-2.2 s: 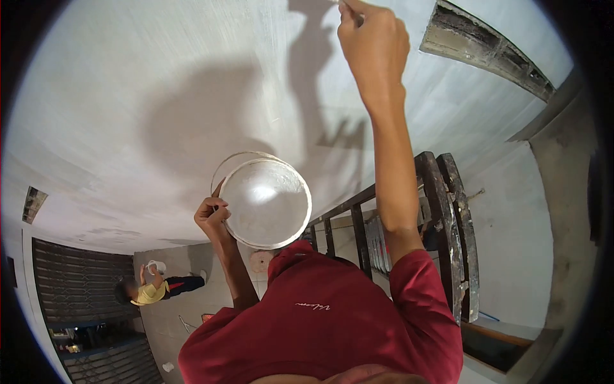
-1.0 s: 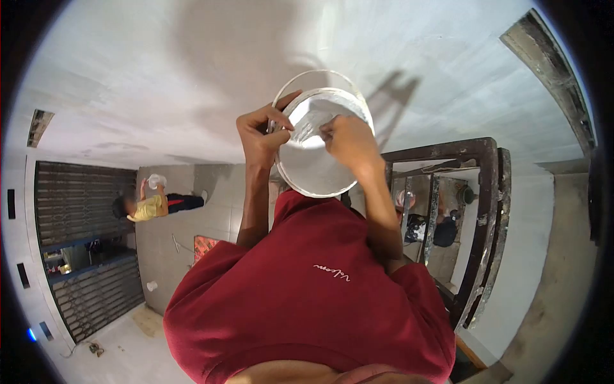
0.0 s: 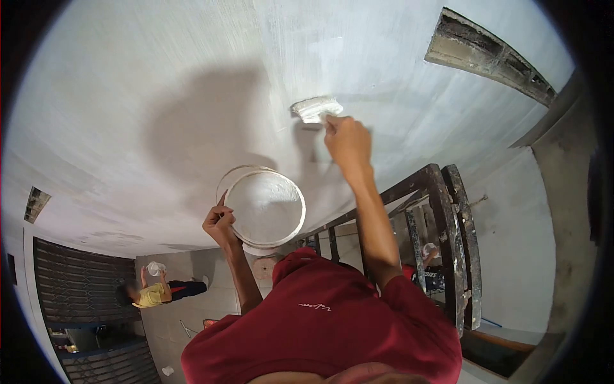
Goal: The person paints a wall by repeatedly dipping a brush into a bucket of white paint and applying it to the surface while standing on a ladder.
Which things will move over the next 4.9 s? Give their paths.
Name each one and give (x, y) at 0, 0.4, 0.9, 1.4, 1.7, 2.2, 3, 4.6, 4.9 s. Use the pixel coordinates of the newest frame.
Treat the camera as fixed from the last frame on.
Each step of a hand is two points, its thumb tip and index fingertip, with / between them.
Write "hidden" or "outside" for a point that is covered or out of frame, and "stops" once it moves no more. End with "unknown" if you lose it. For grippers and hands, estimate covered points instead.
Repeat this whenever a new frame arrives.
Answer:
white paint bucket: (264, 208) (269, 208) (270, 212) (270, 214) (265, 216) (255, 215) (278, 214) hidden (275, 211)
wide paintbrush: (319, 112) (325, 1) (323, 93) (320, 52) (316, 121) (339, 105) (345, 27) hidden (315, 92)
left hand: (230, 216)/(230, 210) (233, 215)/(234, 208) (235, 218)/(234, 213) (233, 221)/(231, 214) (228, 225)/(227, 218) (217, 229)/(214, 222) (236, 221)/(234, 214) unknown
right hand: (332, 124)/(331, 116) (344, 28)/(343, 25) (332, 102)/(331, 98) (326, 82)/(335, 73) (326, 136)/(332, 123) (344, 128)/(344, 116) (356, 64)/(356, 48) unknown

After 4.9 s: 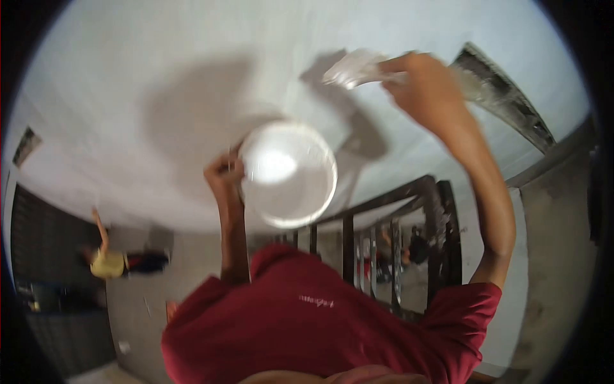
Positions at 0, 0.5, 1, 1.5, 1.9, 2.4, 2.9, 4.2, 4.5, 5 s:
white paint bucket: (287, 175) (307, 192) (291, 168) (281, 166) (287, 171) (289, 171) (291, 173) (302, 172) (299, 168) (324, 172)
wide paintbrush: (359, 71) (307, 187) (341, 142) outside outside outside (396, 0) outside (373, 63) (322, 170)
left hand: (242, 167)/(241, 167) (266, 174)/(270, 169) (241, 165)/(242, 158) (234, 166)/(235, 156) (241, 171)/(241, 162) (242, 170)/(243, 160) (245, 171)/(247, 162) (253, 163)/(257, 155) (246, 163)/(249, 154) (272, 153)/(275, 147)
right hand: (397, 79)/(390, 69) (330, 188)/(329, 188) (383, 148)/(369, 135) (416, 4)/outside outside (419, 1)/(425, 3) (417, 14)/(419, 17) outside (392, 88)/(390, 82) (347, 175)/(343, 175)

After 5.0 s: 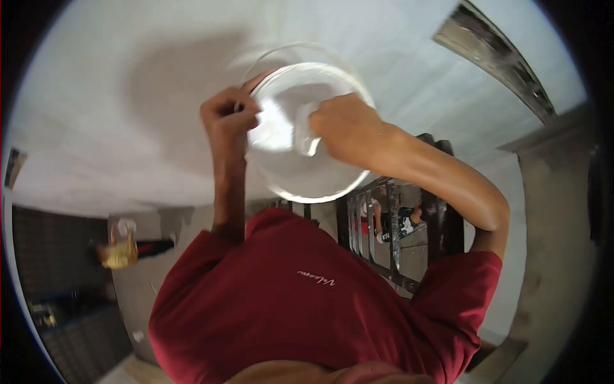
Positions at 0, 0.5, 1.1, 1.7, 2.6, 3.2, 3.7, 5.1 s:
white paint bucket: (309, 132) (295, 117) (276, 118) (281, 121) (287, 125) (283, 122) (286, 128) (257, 122)
wide paintbrush: (308, 131) (328, 90) outside outside outside outside (348, 104) (477, 11)
left hand: (250, 118)/(252, 112) (242, 113)/(244, 105) (226, 121)/(227, 115) (230, 123)/(231, 115) (237, 123)/(240, 113) (235, 120)/(236, 113) (244, 122)/(246, 114) (207, 128)/(206, 118)
right hand: (335, 134)/(331, 134) (379, 102)/(365, 89) outside outside outside (383, 30)/(384, 13) (394, 105)/(382, 90) (482, 36)/(483, 27)

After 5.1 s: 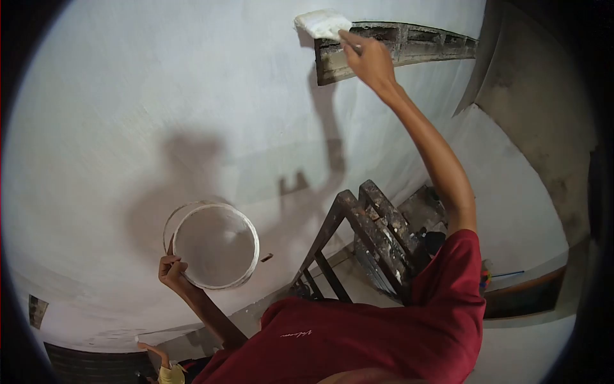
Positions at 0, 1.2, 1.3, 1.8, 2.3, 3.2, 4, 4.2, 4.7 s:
white paint bucket: (216, 246) (227, 252) (228, 251) (229, 257) (237, 270) (202, 288) (228, 292) (218, 292) (206, 286)
wide paintbrush: (327, 27) (345, 35) (343, 12) outside (254, 143) (254, 190) (258, 199) (251, 205) (235, 232)
left hand: (181, 267)/(177, 260) (186, 270)/(184, 265) (188, 269)/(185, 265) (188, 274)/(187, 270) (195, 276)/(191, 265) (173, 285)/(174, 269) (186, 267)/(195, 271) (171, 268)/(181, 286) (159, 280)/(171, 295)
right hand: (346, 48)/(343, 37) (359, 53)/(355, 42) (358, 40)/(352, 31) (330, 32)/(324, 14) (295, 148)/(284, 137) (289, 193)/(277, 180) (289, 198)/(279, 186) (284, 200)/(272, 187) (280, 215)/(258, 211)

